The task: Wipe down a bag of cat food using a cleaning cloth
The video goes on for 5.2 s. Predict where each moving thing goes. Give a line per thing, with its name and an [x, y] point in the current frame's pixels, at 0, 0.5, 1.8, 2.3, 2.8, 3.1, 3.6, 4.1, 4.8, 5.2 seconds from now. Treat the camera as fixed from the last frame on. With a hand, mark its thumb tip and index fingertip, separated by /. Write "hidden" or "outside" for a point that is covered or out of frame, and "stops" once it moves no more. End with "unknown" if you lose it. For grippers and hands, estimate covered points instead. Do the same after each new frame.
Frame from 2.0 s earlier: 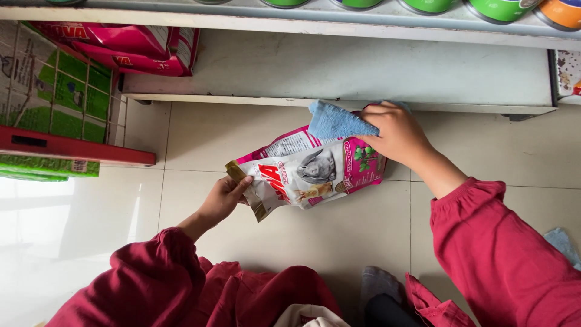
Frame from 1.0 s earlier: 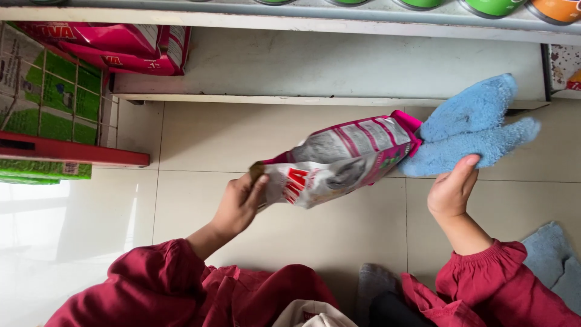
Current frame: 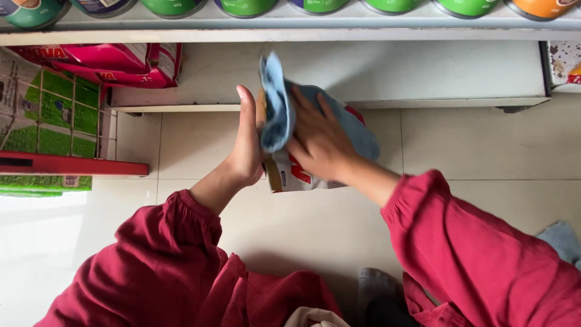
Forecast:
white and pink Nova pet food bag: [300, 168] [304, 129] [306, 165] [300, 162] [299, 147] [301, 162] [305, 165] [303, 186] [297, 184] [294, 184]
blue cleaning cloth: [313, 118] [318, 170] [324, 130] [357, 137] [320, 176] [353, 175] [330, 195] [373, 161] [376, 174] [382, 162]
left hand: [236, 79]/[286, 86] [218, 91]/[265, 84] [271, 134]/[272, 114] [235, 132]/[272, 141] [234, 134]/[274, 144] [230, 143]/[264, 149] [243, 157]/[273, 168] [231, 168]/[260, 177] [220, 169]/[248, 176] [219, 169]/[246, 175]
right hand: [282, 142]/[276, 107] [305, 218]/[291, 190] [301, 147]/[288, 126] [339, 144]/[333, 121] [310, 200]/[292, 174] [346, 193]/[332, 173] [318, 225]/[304, 191] [368, 147]/[369, 130] [370, 158]/[367, 153] [386, 145]/[388, 143]

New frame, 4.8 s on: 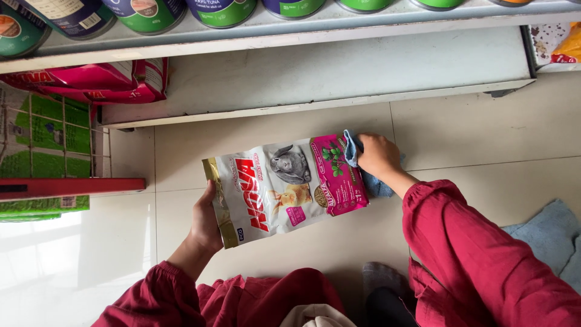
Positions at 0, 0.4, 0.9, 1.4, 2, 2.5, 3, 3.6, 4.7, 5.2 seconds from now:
white and pink Nova pet food bag: [286, 186] [284, 186] [285, 187] [282, 188] [277, 189] [279, 194] [283, 205] [283, 182] [288, 199] [294, 200]
blue cleaning cloth: [368, 168] [371, 155] [388, 134] [381, 145] [325, 192] [321, 168] [293, 164] [301, 195] [295, 171] [306, 169]
left hand: [208, 178]/[237, 182] [206, 178]/[235, 182] [207, 177]/[236, 181] [205, 181]/[233, 180] [204, 181]/[235, 183] [215, 177]/[250, 180] [219, 176]/[254, 179] [218, 180]/[255, 171] [217, 174]/[261, 175] [226, 172]/[269, 174]
right hand: [360, 152]/[357, 148] [374, 138]/[376, 136] [395, 124]/[404, 128] [365, 152]/[382, 128] [320, 208]/[312, 174] [298, 180]/[298, 149] [261, 181]/[245, 154] [280, 256]/[253, 240] [269, 189]/[249, 166] [280, 185]/[270, 165]

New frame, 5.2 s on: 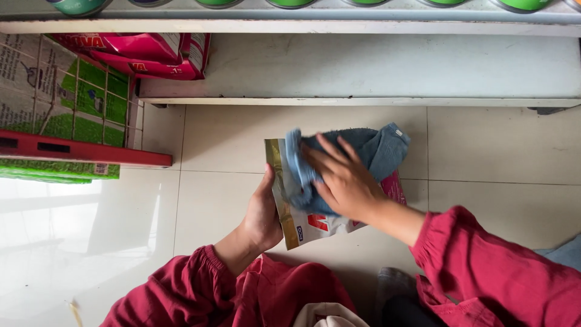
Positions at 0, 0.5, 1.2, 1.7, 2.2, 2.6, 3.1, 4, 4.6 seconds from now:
white and pink Nova pet food bag: [329, 195] [326, 182] [331, 188] [340, 183] [339, 188] [340, 186] [341, 192] [330, 210] [332, 195]
blue cleaning cloth: [343, 165] [358, 184] [383, 187] [370, 209] [407, 193] [368, 200] [402, 181] [343, 171] [396, 163]
left hand: [264, 159]/[305, 166] [262, 159]/[302, 165] [265, 162]/[304, 164] [277, 156]/[321, 160] [272, 164]/[310, 168] [278, 161]/[318, 168] [280, 169]/[316, 171] [277, 179]/[310, 177] [269, 178]/[300, 173]
right hand: [315, 179]/[305, 158] [347, 217]/[317, 202] [373, 223]/[354, 222] [340, 244]/[320, 232] [394, 220]/[384, 206] [351, 214]/[334, 178] [393, 159]/[400, 135] [286, 206]/[270, 161] [371, 151]/[362, 130]

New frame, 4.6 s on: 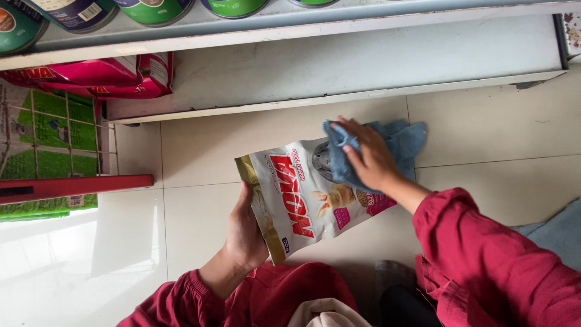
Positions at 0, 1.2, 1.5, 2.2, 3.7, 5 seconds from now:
white and pink Nova pet food bag: [310, 193] [304, 188] [300, 184] [300, 191] [304, 188] [303, 184]
blue cleaning cloth: [372, 153] [370, 178] [347, 184] [371, 171] [390, 169] [394, 174]
left hand: [244, 184]/[277, 174] [242, 180]/[275, 169] [236, 187]/[269, 175] [230, 184]/[264, 186] stops
right hand: [347, 143]/[335, 122] [345, 217]/[324, 203] [314, 238]/[285, 214] [317, 194]/[303, 163] [372, 174]/[366, 150] [362, 222]/[380, 172]

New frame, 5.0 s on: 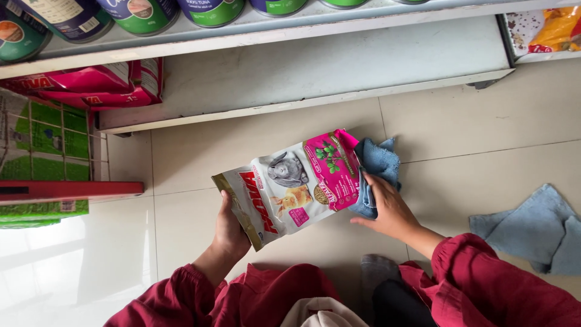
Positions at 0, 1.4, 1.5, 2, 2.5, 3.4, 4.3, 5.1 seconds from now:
blue cleaning cloth: [377, 173] [342, 180] [324, 191] [353, 163] [358, 169] [310, 214] [285, 184] [427, 220]
left hand: [220, 189]/[252, 191] [222, 190]/[253, 193] [222, 191]/[253, 194] [220, 194]/[250, 196] [219, 194]/[251, 195] [223, 196]/[249, 192] [220, 197]/[249, 199] [219, 203]/[241, 201]
right hand: [351, 221]/[364, 172] [336, 212]/[342, 162] [311, 248]/[299, 193] [327, 160]/[335, 127] [334, 172]/[348, 148] [302, 265]/[300, 217] [290, 211]/[268, 187] [471, 200]/[461, 190]

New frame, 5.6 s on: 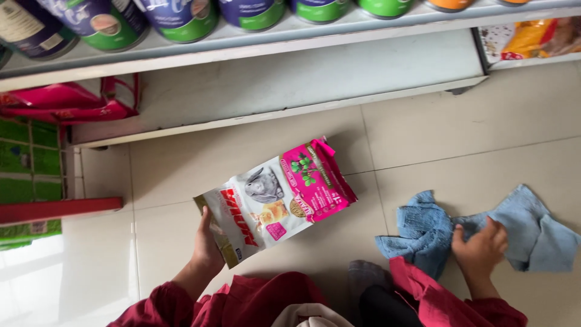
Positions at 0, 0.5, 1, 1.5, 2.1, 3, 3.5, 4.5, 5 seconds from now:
white and pink Nova pet food bag: [275, 198] [272, 196] [272, 196] [272, 196] [272, 196] [286, 200] [288, 198] [282, 197] [279, 202]
light blue cleaning cloth: [527, 232] [481, 212] [334, 255] [252, 240] [257, 208] [215, 222] [213, 225] [215, 239] [209, 247]
left hand: [206, 209]/[220, 209] [241, 199]/[201, 185] [308, 227]/[300, 216] [254, 210]/[247, 226] [251, 207]/[216, 180] [212, 221]/[226, 219] [215, 220]/[225, 214] [200, 220]/[229, 225] [211, 230]/[232, 227]
right hand: [459, 229]/[491, 220] [458, 206]/[464, 204] [324, 212]/[318, 211] [373, 181]/[376, 177] [284, 202]/[290, 163] [245, 225]/[234, 183] [246, 241]/[233, 205] [240, 258]/[219, 227] [259, 264]/[248, 242]

